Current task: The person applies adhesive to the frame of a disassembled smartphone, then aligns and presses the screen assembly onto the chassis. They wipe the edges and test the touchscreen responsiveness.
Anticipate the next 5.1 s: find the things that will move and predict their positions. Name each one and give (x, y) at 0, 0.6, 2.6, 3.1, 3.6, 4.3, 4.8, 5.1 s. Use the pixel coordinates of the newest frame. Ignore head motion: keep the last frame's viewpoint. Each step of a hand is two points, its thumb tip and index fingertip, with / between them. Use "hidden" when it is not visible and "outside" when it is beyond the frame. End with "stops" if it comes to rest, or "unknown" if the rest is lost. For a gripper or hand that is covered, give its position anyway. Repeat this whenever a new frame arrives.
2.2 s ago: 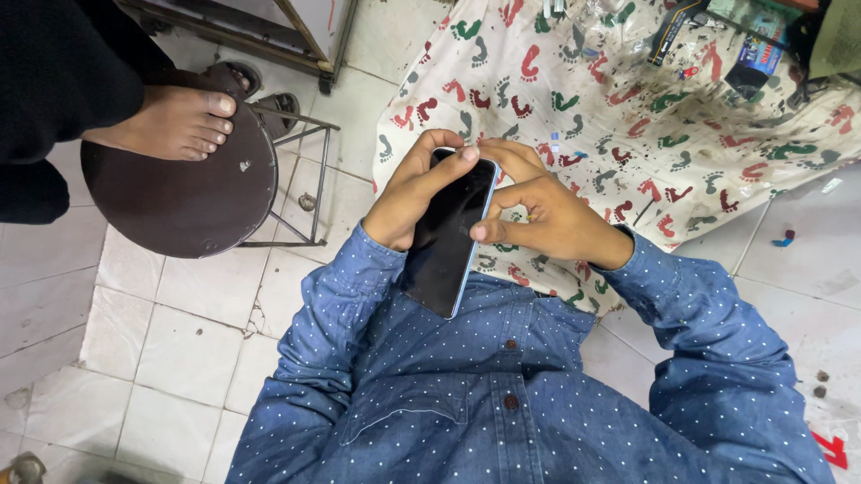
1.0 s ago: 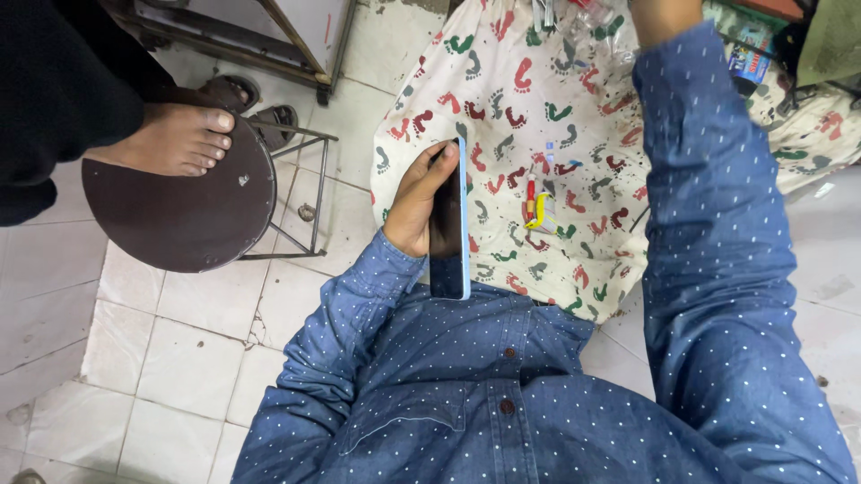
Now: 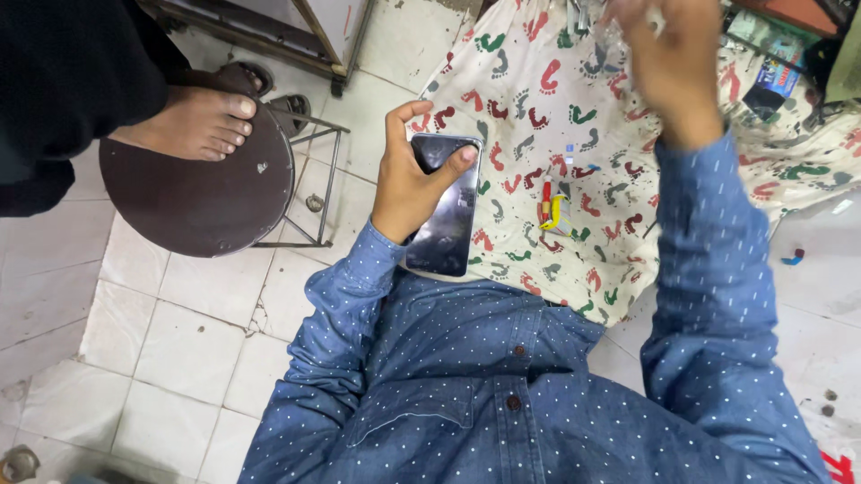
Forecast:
light blue smartphone: (443, 206) (458, 210) (433, 173) (432, 170) (411, 153) (414, 150) (483, 229) (478, 210)
left hand: (471, 151)/(424, 105) (501, 161)/(448, 106) (408, 120)/(381, 106) (407, 116)/(380, 105) (379, 101)/(350, 94) (386, 97)/(347, 90) (510, 198)/(514, 187) (510, 194)/(506, 183)
right hand: (567, 88)/(570, 94) (469, 278)/(495, 265) unknown

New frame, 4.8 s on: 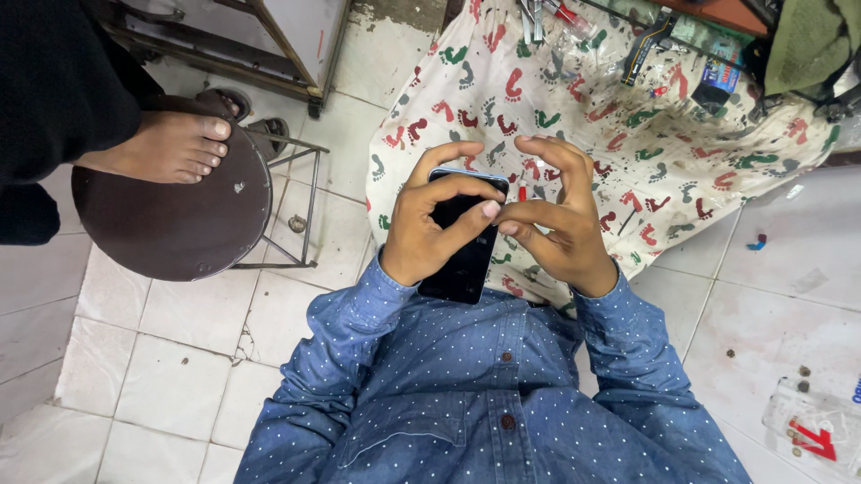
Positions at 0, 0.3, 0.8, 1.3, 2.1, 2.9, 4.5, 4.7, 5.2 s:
light blue smartphone: (463, 238) (456, 220) (418, 188) (416, 186) (415, 184) (416, 188) (506, 159) (493, 169) (451, 140)
left hand: (486, 207)/(490, 195) (486, 202)/(481, 192) (390, 156)/(383, 124) (380, 153)/(371, 117) (383, 151)/(373, 118) (384, 156)/(372, 121) (493, 202)/(476, 146) (503, 204)/(499, 151) (475, 175)/(456, 125)
right hand: (498, 229)/(500, 215) (502, 212)/(511, 210) (487, 239)/(490, 241) (482, 241)/(486, 246) (473, 241)/(478, 239) (465, 241)/(489, 246) (551, 106)/(585, 45) outside unknown

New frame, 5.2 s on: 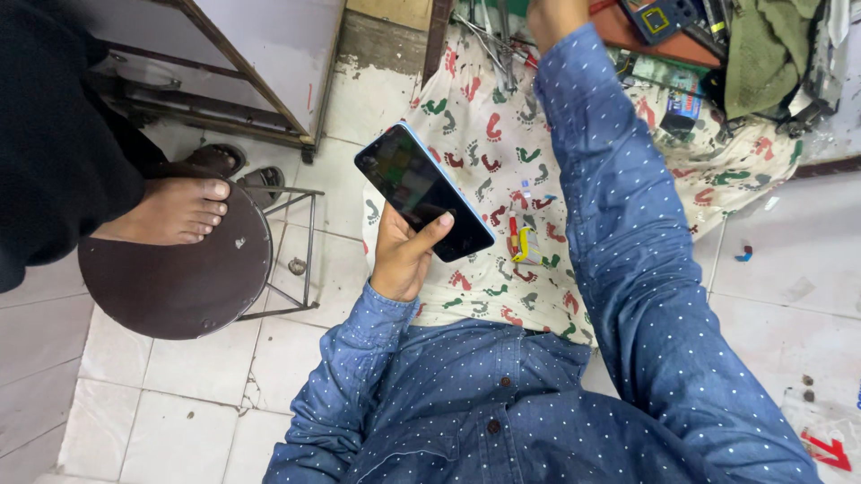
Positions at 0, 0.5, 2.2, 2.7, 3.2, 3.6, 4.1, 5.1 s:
light blue smartphone: (424, 192) (390, 177) (401, 210) (402, 209) (408, 216) (430, 217) (448, 237) (441, 227)
left hand: (448, 221)/(428, 177) (426, 202)/(394, 166) (416, 230)/(428, 207) (427, 224)/(410, 199) (428, 221)/(406, 201) (451, 228)/(424, 209) (462, 245)/(461, 218) (451, 250)/(446, 209)

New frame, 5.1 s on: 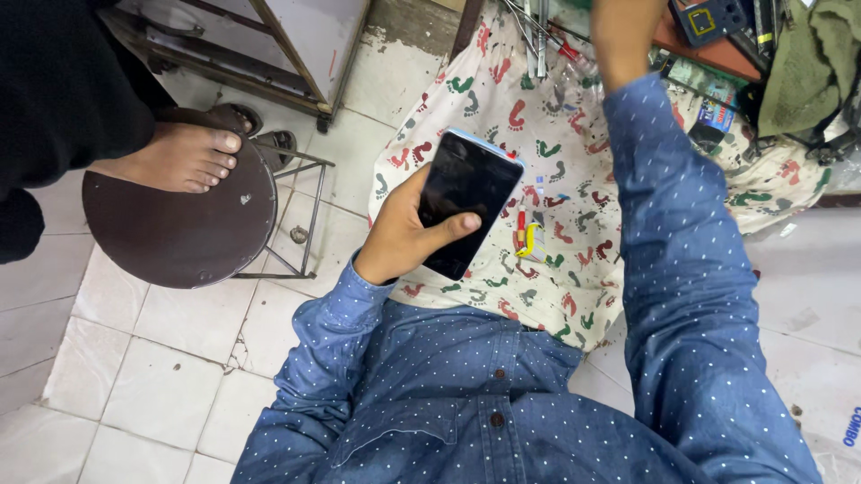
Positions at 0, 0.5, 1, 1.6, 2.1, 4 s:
light blue smartphone: (465, 203) (417, 176) (379, 156) (385, 203) (408, 208) (385, 155)
left hand: (473, 227)/(471, 185) (430, 174)/(430, 147) (384, 156)/(385, 137) (411, 224)/(423, 207) (441, 229)/(442, 211) (390, 156)/(378, 135)

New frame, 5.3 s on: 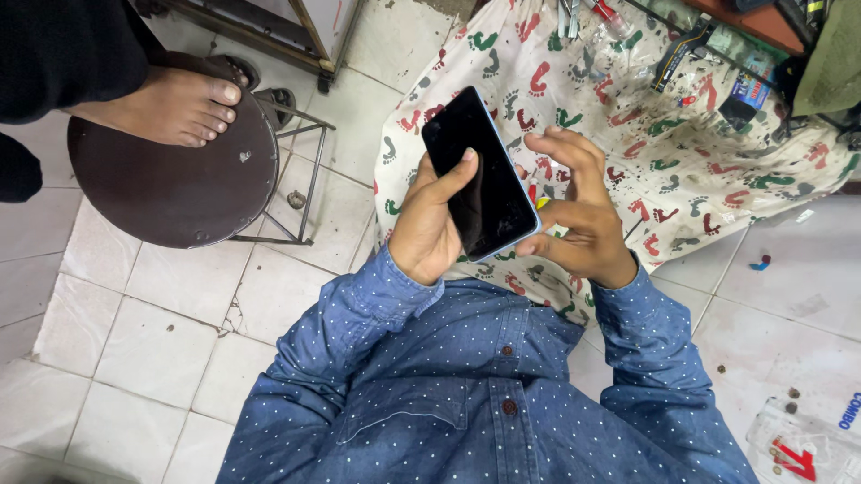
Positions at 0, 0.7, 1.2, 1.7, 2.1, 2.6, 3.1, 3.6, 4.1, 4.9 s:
light blue smartphone: (480, 173) (513, 213) (492, 203) (490, 203) (490, 209) (487, 201) (482, 199) (495, 207) (492, 206) (445, 165)
left hand: (468, 155)/(472, 132) (512, 203)/(517, 154) (424, 169)/(532, 175) (423, 159)/(529, 172) (432, 159)/(528, 172) (423, 154)/(525, 163) (410, 154)/(504, 171) (422, 163)/(520, 171) (415, 161)/(525, 177) (361, 133)/(478, 126)
right hand: (512, 256)/(525, 229) (531, 221)/(566, 209) (537, 256)/(540, 200) (530, 276)/(540, 204) (526, 283)/(536, 209) (510, 286)/(511, 254) (506, 291)/(511, 263) (533, 242)/(561, 197) (547, 250)/(574, 218) (569, 244)/(585, 219)

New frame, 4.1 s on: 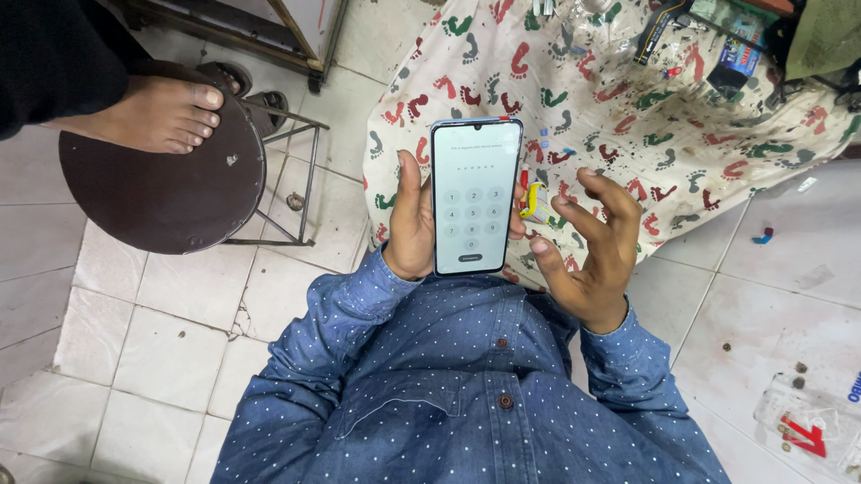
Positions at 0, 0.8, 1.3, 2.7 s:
light blue smartphone: (475, 196) (422, 158) outside outside
left hand: (392, 156)/(507, 164) (335, 133)/(453, 115) outside outside
right hand: (535, 237)/(559, 203) (557, 230)/(571, 203) (562, 231)/(578, 201) (556, 233)/(559, 207)

